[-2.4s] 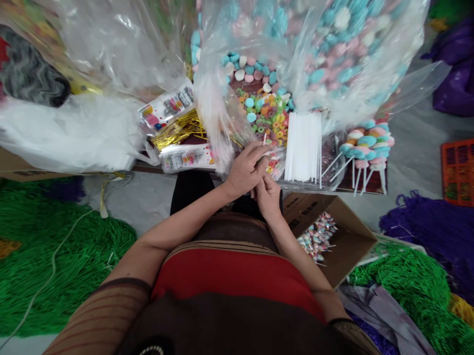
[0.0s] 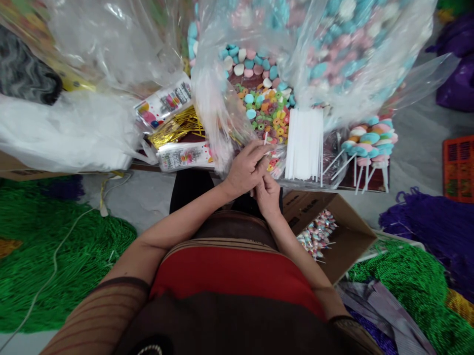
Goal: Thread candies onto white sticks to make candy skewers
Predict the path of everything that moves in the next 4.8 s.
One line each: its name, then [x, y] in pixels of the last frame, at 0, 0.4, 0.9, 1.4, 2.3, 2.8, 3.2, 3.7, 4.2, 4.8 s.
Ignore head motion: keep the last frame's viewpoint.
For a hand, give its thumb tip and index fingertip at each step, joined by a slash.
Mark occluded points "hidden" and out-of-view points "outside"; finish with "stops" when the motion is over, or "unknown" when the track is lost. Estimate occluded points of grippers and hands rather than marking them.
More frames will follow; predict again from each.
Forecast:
candy skewer on a white stick: [262, 162] [263, 161] [263, 161] [270, 160] [280, 158] [275, 164] [275, 172] stops
left hand: [267, 156]/[277, 148] [266, 157]/[277, 148] [267, 157]/[278, 148] [253, 147]/[258, 122] [261, 147]/[267, 144] [257, 105]/[270, 103] [222, 115]/[220, 120] [236, 108]/[235, 110] [242, 124]/[240, 125] [241, 123]/[240, 127]
right hand: [256, 174]/[252, 181] [257, 174]/[253, 184] [257, 175]/[252, 184] [264, 173]/[253, 178] [274, 174]/[266, 180] [272, 179]/[260, 179] [272, 187]/[260, 185] stops

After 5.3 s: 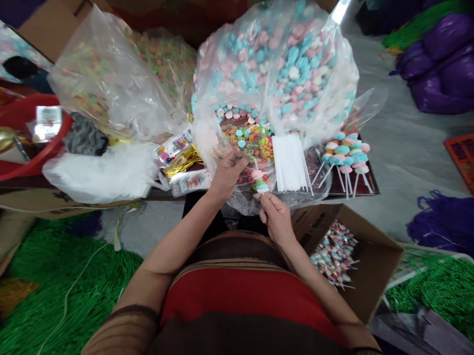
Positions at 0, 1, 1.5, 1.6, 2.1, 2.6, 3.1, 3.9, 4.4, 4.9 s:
candy skewer on a white stick: [260, 181] [264, 182] [277, 178] [277, 178] [267, 178] [260, 180] [265, 181] [272, 181] [271, 181] [284, 168]
small gummy ring: hidden hidden hidden hidden [252, 153] [251, 157] [264, 169] [272, 170] [269, 169] [286, 154]
blue marshmallow: [241, 143] [241, 143] [241, 143] [241, 143] [241, 143] [241, 143] [241, 143] [241, 143] [238, 134] [234, 125]
left hand: [248, 158]/[246, 156] [260, 171]/[261, 170] [245, 153]/[246, 156] [246, 154]/[247, 156] [251, 154]/[248, 156] [254, 154]/[250, 155] [264, 168]/[265, 168] [235, 138]/[237, 139] [238, 130]/[242, 133] [236, 128]/[238, 125]
right hand: [261, 195]/[251, 197] [262, 192]/[255, 196] [273, 190]/[268, 195] [273, 190]/[267, 195] [269, 191]/[260, 197] [261, 193]/[253, 197] [262, 191]/[254, 195] [271, 192]/[263, 195] [270, 193]/[262, 198] [272, 180]/[271, 189]

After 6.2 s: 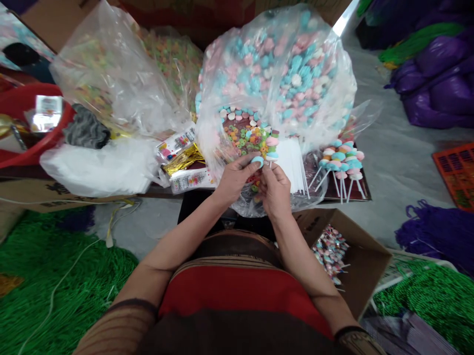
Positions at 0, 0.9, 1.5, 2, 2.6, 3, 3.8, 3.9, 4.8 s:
candy skewer on a white stick: [272, 150] [260, 181] [260, 181] [264, 181] [260, 173] [261, 177] [352, 158] stops
small gummy ring: [274, 134] [255, 169] [254, 170] [257, 170] [257, 163] [258, 168] hidden hidden hidden
blue marshmallow: [257, 161] [250, 157] [249, 158] [254, 163] [256, 155] [257, 160] [352, 138] [353, 138] [359, 142]
left hand: [263, 161]/[260, 154] [256, 157]/[253, 152] [249, 154]/[252, 152] [249, 164]/[258, 158] [251, 161]/[251, 144] [257, 161]/[253, 154] [247, 161]/[246, 158] [247, 162]/[247, 159] [246, 167]/[251, 162]
right hand: [264, 159]/[260, 166] [262, 195]/[254, 197] [263, 193]/[254, 196] [267, 193]/[258, 198] [262, 187]/[253, 188] [265, 186]/[259, 194] [350, 167]/[340, 170] [352, 169]/[344, 173] [308, 157]/[306, 161]

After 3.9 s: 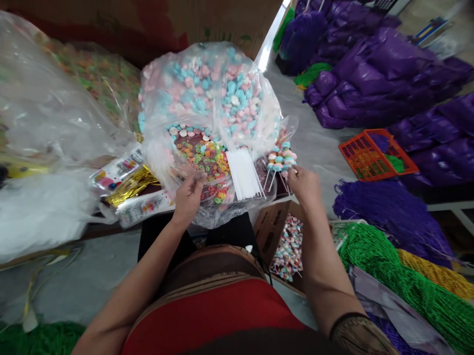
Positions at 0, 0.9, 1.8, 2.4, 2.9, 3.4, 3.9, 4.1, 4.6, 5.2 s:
white stick: hidden [259, 178] [255, 203] [229, 205] [237, 208] [253, 214] [253, 213] [249, 216] [243, 217] [220, 164]
blue marshmallow: hidden hidden hidden hidden hidden hidden hidden hidden [193, 141] [197, 158]
left hand: [205, 178]/[205, 175] [206, 183]/[211, 177] [211, 182]/[217, 177] [220, 186]/[218, 187] [208, 172]/[212, 170] [196, 134]/[198, 137] [205, 130]/[205, 126] [197, 138]/[202, 133] [190, 144]/[195, 135] [208, 156]/[203, 152]
right hand: [290, 170]/[286, 173] [258, 164]/[257, 168] [242, 181]/[241, 187] [222, 200]/[223, 204] [231, 201]/[224, 202] [246, 199]/[238, 201] [247, 200]/[239, 201] [242, 201]/[235, 202] [235, 202]/[229, 204] [205, 164]/[205, 159]

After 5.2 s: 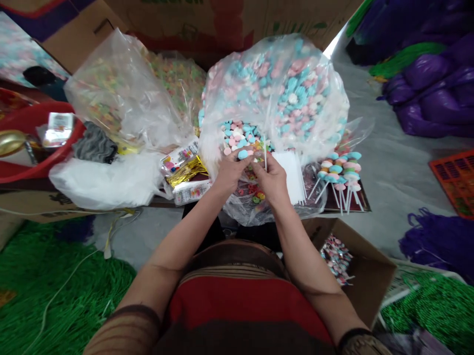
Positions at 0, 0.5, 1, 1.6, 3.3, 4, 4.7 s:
white stick: [266, 163] [277, 167] [272, 167] [283, 168] [271, 172] [265, 198] [270, 204]
blue marshmallow: [244, 154] [240, 158] [247, 162] [247, 158] hidden [247, 168] [247, 168]
pink marshmallow: hidden [264, 159] [260, 163] [265, 163] [244, 163] [252, 171] [267, 192]
left hand: [256, 153]/[250, 148] [253, 160]/[250, 156] [255, 168]/[257, 162] [251, 162]/[249, 144] [245, 163]/[244, 158] [257, 174]/[254, 167] [253, 183]/[262, 180]
right hand: [251, 160]/[251, 155] [263, 160]/[263, 155] [256, 163]/[256, 161] [264, 158]/[268, 165] [261, 170]/[256, 163] [259, 198]/[251, 197] [265, 195]/[261, 205]

